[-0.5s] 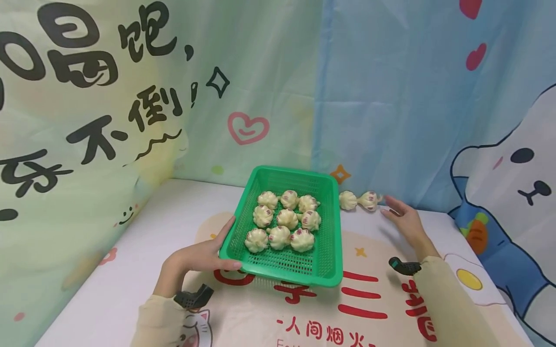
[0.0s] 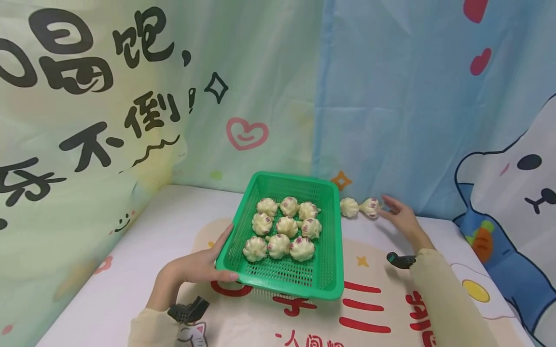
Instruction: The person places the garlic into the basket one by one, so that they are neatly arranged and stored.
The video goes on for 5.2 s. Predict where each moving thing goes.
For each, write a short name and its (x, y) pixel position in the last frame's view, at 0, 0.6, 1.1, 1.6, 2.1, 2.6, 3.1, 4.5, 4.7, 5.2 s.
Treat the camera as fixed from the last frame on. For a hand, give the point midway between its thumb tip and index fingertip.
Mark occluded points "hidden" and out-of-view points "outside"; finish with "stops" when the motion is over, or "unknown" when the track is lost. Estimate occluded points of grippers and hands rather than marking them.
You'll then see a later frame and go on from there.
white garlic bulb with purple marks: (371, 207) (372, 207) (373, 208) (380, 208) (379, 207) (364, 209) (330, 223) (287, 247) (282, 243) (268, 254)
right hand: (384, 201) (376, 202) (378, 202) (386, 203) (387, 202) (372, 203) (339, 216) (299, 238) (295, 234) (283, 244)

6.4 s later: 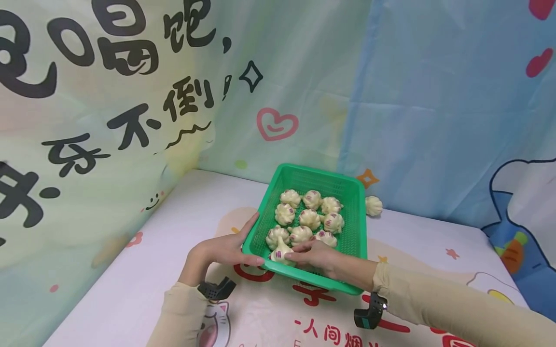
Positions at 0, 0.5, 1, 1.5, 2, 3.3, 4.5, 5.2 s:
right hand: (293, 251) (289, 250) (288, 250) (288, 249) (288, 247) (355, 214) (383, 206) (379, 206)

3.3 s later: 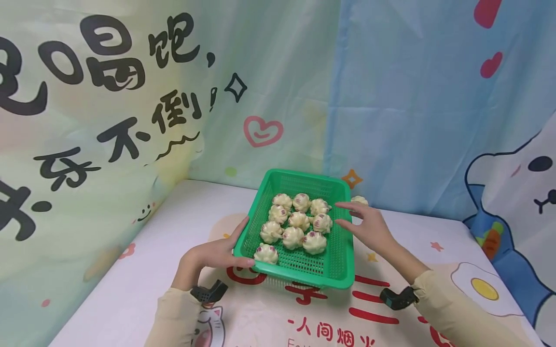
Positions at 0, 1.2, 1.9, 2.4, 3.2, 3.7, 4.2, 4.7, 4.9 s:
white garlic bulb with purple marks: (359, 202) (359, 202) (360, 205) (360, 206) (360, 206) (360, 207) (360, 209) (361, 213) (363, 215)
right hand: (340, 212) (369, 205) (365, 204) (366, 204) (364, 206) (365, 208) (365, 210) (366, 213) (367, 216)

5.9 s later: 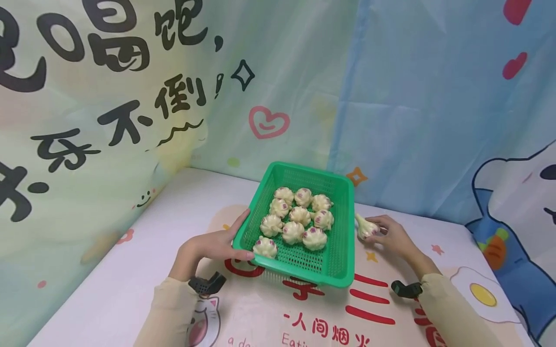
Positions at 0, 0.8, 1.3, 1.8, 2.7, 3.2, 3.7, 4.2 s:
white garlic bulb with purple marks: (367, 229) (372, 243) (374, 250) (377, 254) (379, 254) (377, 248) (376, 245) (365, 238)
right hand: (369, 227) (377, 241) (380, 250) (383, 254) (385, 253) (384, 248) (383, 244) (373, 237)

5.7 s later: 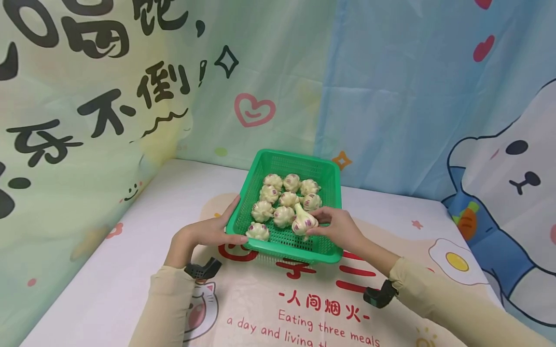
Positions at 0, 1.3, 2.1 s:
white garlic bulb with purple marks: (304, 223) (288, 236) (283, 236)
right hand: (313, 222) (295, 236) (294, 234)

